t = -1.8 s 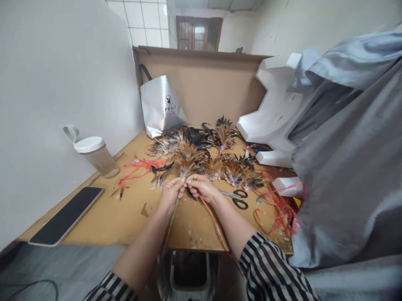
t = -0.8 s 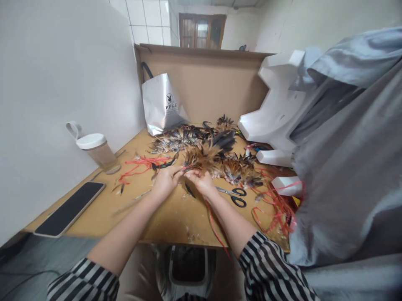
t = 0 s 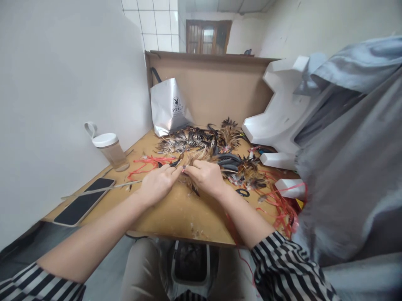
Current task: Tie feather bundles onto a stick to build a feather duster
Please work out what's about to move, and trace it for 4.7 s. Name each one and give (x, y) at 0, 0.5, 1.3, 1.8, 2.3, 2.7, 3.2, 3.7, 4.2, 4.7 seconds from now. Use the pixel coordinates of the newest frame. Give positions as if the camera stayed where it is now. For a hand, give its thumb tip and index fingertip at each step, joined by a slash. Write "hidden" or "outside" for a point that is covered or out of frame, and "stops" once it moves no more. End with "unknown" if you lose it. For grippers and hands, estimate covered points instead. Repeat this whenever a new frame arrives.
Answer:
feather duster on a stick: (199, 159) (198, 171) (153, 139) (188, 142) (189, 150) (191, 152) (192, 151) (201, 154) (198, 153) (196, 153)
red binding string: (231, 227) (228, 217) (222, 198) (212, 196) (201, 215) (205, 216) (201, 217) (203, 218) (206, 218) (208, 217)
left hand: (174, 176)/(183, 170) (172, 178)/(183, 175) (143, 165)/(143, 167) (183, 170)/(181, 171) (188, 173)/(186, 174) (191, 172)/(187, 175) (188, 173)/(184, 173) (195, 177)/(194, 170) (192, 177)/(192, 178) (195, 181)/(196, 177)
right hand: (187, 172)/(188, 172) (180, 160)/(182, 159) (238, 218)/(236, 223) (232, 198)/(227, 186) (187, 173)/(186, 176) stops

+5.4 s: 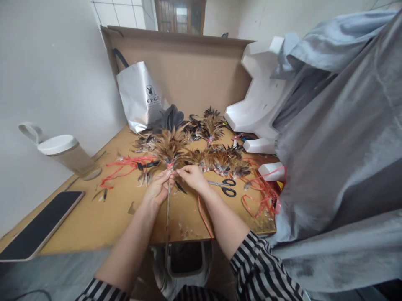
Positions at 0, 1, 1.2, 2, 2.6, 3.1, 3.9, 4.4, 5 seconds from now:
red binding string: (200, 209) (198, 209) (198, 208) (201, 217) stops
small brown feather bundle: (202, 159) (199, 158) (203, 155) (174, 159) stops
right hand: (178, 170)/(178, 177) (202, 166)/(204, 168) (200, 162)/(206, 163) (174, 172)/(177, 173) stops

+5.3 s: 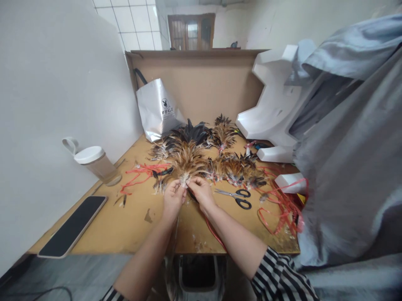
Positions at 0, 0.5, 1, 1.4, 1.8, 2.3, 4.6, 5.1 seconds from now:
feather duster on a stick: (187, 161) (186, 161) (186, 164) (182, 169) (172, 179) (169, 187) (183, 214) (115, 148)
red binding string: (212, 231) (211, 226) (208, 224) (204, 231) (189, 244) (168, 235) (243, 192) (228, 216)
small brown feather bundle: (185, 170) (183, 169) (184, 173) (179, 182) (168, 194) (163, 202) hidden hidden
left hand: (187, 183)/(184, 183) (187, 182)/(184, 182) (189, 186)/(183, 186) (184, 195)/(180, 194) (169, 212)/(173, 213) (160, 222)/(164, 212) (127, 241)/(137, 233) (102, 192)/(105, 193)
right hand: (187, 181)/(189, 183) (187, 178)/(188, 185) (186, 181)/(192, 188) (180, 189)/(185, 194) (170, 206)/(175, 212) (164, 237)/(161, 239) (226, 178)/(227, 187) unknown

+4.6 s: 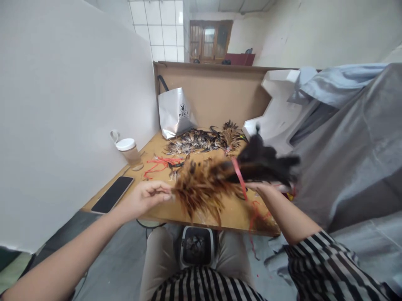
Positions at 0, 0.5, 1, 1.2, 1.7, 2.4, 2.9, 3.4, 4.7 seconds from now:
feather duster on a stick: (201, 186) (158, 141) (176, 148) (189, 149) (199, 158) (206, 162) (204, 166) (197, 168) (183, 160)
red binding string: (241, 180) (229, 194) (216, 209) (211, 203) (205, 212) (206, 216) (209, 216) (208, 219) (218, 203)
left hand: (169, 195)/(173, 193) (150, 168)/(149, 170) (170, 171)/(168, 172) (183, 176)/(181, 177) (194, 183)/(192, 179) (197, 187)/(198, 181) (199, 191)/(204, 189) (193, 195)/(192, 188) (187, 181)/(186, 181)

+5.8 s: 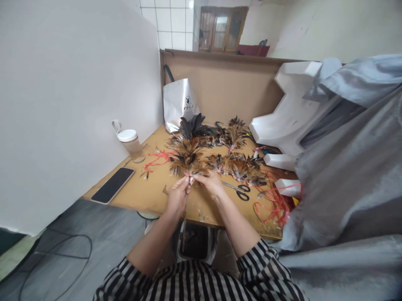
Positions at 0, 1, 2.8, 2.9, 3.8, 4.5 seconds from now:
feather duster on a stick: (187, 156) (194, 157) (184, 184) (176, 168) (205, 160) (196, 163)
red binding string: (189, 176) hidden hidden (245, 226) (202, 194) (201, 225)
left hand: (191, 179)/(192, 177) (192, 184)/(194, 182) (148, 193)/(151, 189) (143, 188)/(145, 183) (196, 186)/(194, 186) (189, 187)/(189, 185)

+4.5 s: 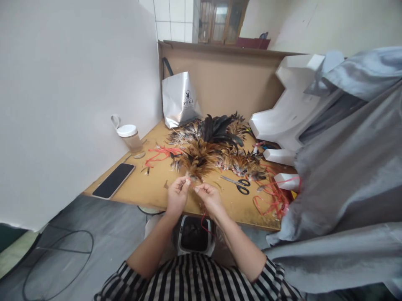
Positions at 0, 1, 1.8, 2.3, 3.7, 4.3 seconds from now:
feather duster on a stick: (198, 157) (212, 162) (187, 153) (182, 155) stops
red binding string: (203, 217) (205, 211) (213, 194) (210, 195) (202, 207) (200, 202)
small brown feather bundle: hidden hidden (220, 158) (217, 156) (188, 163) (194, 163)
left hand: (191, 181)/(191, 179) (200, 185)/(201, 177) (189, 179)/(187, 177) stops
right hand: (195, 188)/(196, 191) (201, 180)/(201, 176) (206, 178)/(206, 184) (219, 164)/(218, 163) (184, 177)/(188, 176) (193, 173)/(195, 175)

